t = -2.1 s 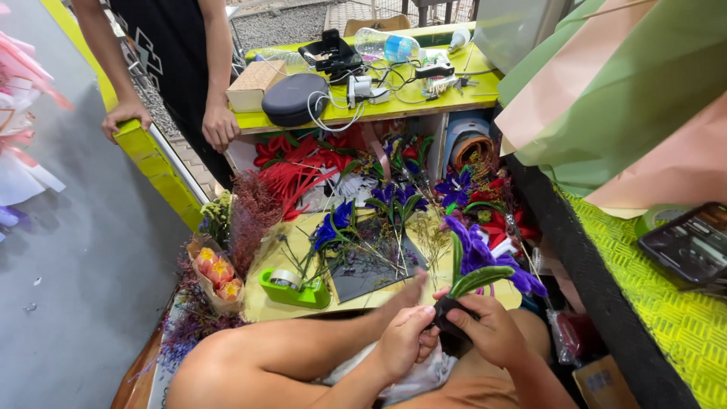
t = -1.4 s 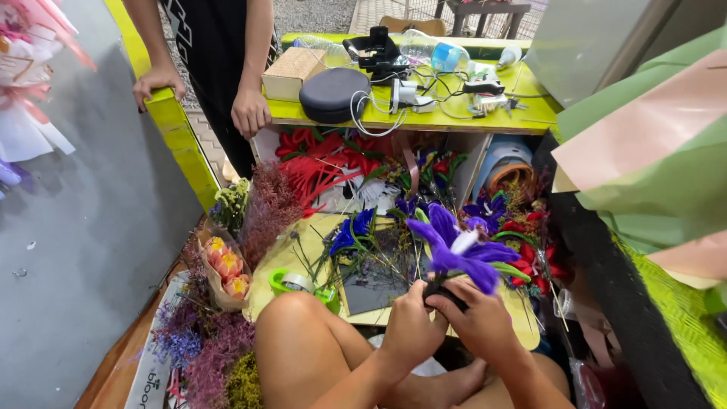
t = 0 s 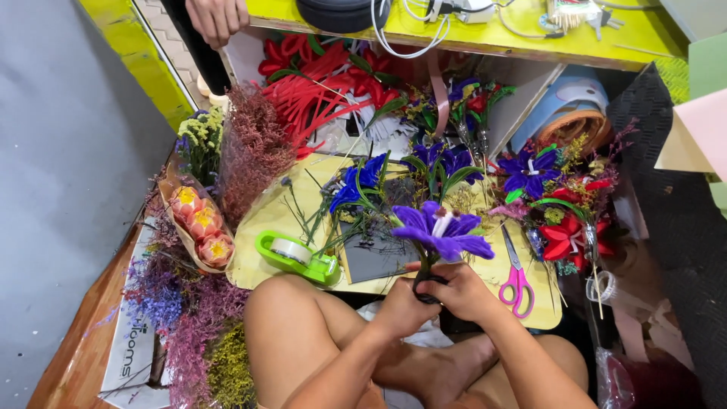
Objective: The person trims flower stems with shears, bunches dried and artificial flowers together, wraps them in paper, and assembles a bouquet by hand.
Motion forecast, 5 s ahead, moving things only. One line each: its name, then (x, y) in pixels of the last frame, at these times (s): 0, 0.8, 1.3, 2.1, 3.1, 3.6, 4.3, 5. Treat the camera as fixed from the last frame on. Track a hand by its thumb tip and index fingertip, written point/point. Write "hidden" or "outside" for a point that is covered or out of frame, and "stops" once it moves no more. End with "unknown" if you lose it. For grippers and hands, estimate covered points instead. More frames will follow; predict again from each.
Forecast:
purple pipe-cleaner lily with black-wrapped stem: (438, 241) (449, 252) (441, 272) (388, 227) (390, 223) (385, 227) (469, 241) (438, 204)
left hand: (438, 304)/(431, 303) (446, 312)/(441, 319) (448, 332)/(434, 327) (409, 270)/(408, 290) (407, 262)/(412, 274) (412, 274)/(391, 291) (481, 326)/(470, 330) (391, 254)/(371, 270)
right hand: (417, 287)/(409, 268) (419, 288)/(438, 292) (432, 305)/(436, 301) (397, 265)/(403, 256) (402, 267)/(400, 263) (394, 262)/(391, 243) (348, 273)/(347, 272) (489, 307)/(484, 303)

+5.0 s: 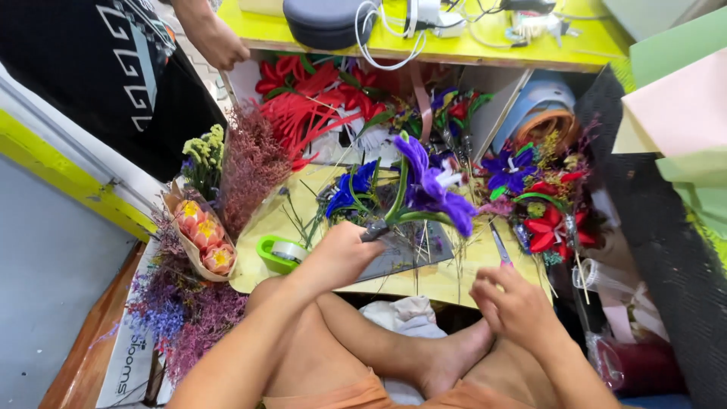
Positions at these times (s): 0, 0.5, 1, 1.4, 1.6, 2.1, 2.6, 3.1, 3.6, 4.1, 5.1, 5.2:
purple pipe-cleaner lily with black-wrapped stem: (423, 195) (451, 328) (422, 258) (452, 249) (444, 343) (421, 214) (360, 262) (299, 304) (306, 315) (306, 313) (261, 289) (241, 283)
left hand: (383, 245)/(365, 260) (374, 289)/(361, 290) (353, 275)/(348, 281) (385, 261)/(369, 259) (384, 278)/(379, 282) (400, 268)/(407, 280) (407, 285)/(409, 288) (346, 294)/(344, 287) (345, 290)/(338, 282) (346, 284)/(340, 279) (328, 270)/(312, 258) (313, 263)/(300, 254)
right hand: (478, 292)/(474, 289) (516, 250)/(530, 251) (440, 316)/(431, 316) (395, 299)/(400, 303) (416, 302)/(421, 309) (417, 279)/(424, 270) (395, 283)/(398, 270) (346, 265)/(338, 260) (346, 269)/(351, 280) (357, 270)/(371, 265) (366, 288)/(367, 290) (395, 306)/(398, 309)

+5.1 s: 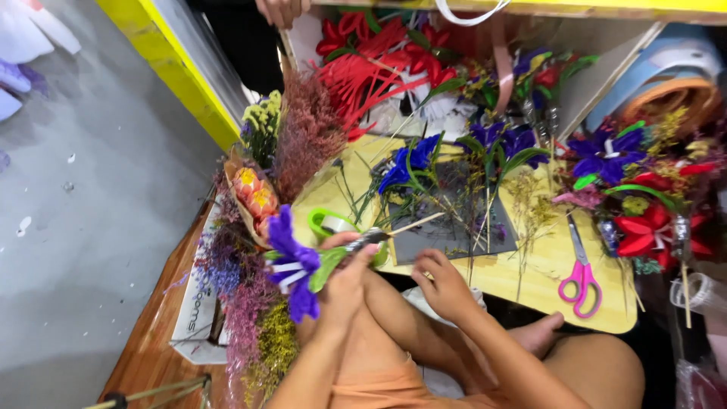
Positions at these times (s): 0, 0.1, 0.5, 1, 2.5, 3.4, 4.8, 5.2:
purple pipe-cleaner lily with black-wrapped stem: (309, 264) (290, 256) (370, 255) (345, 239) (424, 249) (423, 279) (425, 258) (431, 259)
left hand: (377, 251)/(362, 237) (362, 243)/(349, 232) (439, 309)/(431, 288) (416, 261)/(405, 249) (469, 312)/(468, 302) (434, 344)/(434, 343) (467, 262)/(459, 260) (472, 270)/(464, 263)
right hand: (415, 271)/(416, 273) (445, 297)/(449, 299) (557, 239)/(552, 244) (535, 353)/(527, 348) (484, 316)/(478, 322) (456, 309)/(465, 307) (461, 291)/(456, 283) (459, 283)/(460, 283)

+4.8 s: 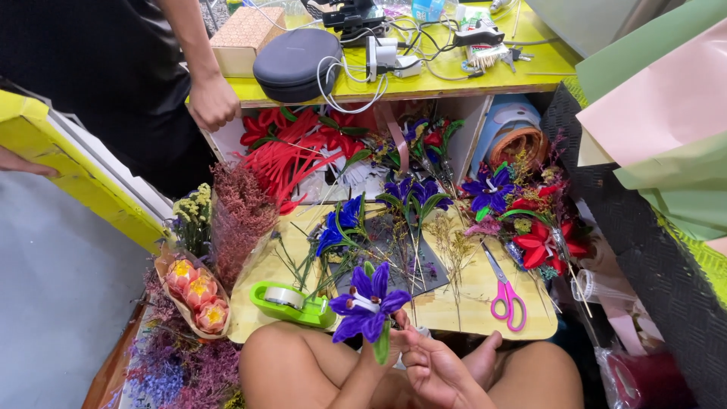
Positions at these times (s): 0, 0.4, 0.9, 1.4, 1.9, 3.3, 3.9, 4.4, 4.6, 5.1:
purple pipe-cleaner lily with black-wrapped stem: (370, 309) (377, 309) (328, 309) (344, 311) (357, 286) (283, 288) (269, 293) stops
blue pipe-cleaner lily with green leaves: (340, 225) (340, 225) (340, 225) (340, 225) (340, 225) (340, 225) (340, 225) (340, 225) (345, 216) (368, 204)
left hand: (407, 304)/(401, 304) (414, 310)/(407, 305) (355, 292)/(367, 308) (372, 301)/(382, 322) (391, 322)/(391, 316) (324, 294)/(323, 310) (309, 288)/(312, 309) (307, 290)/(313, 311) (307, 290)/(314, 301) (302, 289)/(307, 313)
right hand: (409, 333)/(403, 327) (407, 326)/(408, 327) (395, 348)/(406, 341) (397, 333)/(396, 332) (395, 333)/(399, 321) (376, 330)/(389, 334) (408, 288)/(417, 291) (351, 249)/(360, 240) (357, 236)/(366, 244) (368, 239)/(368, 235)

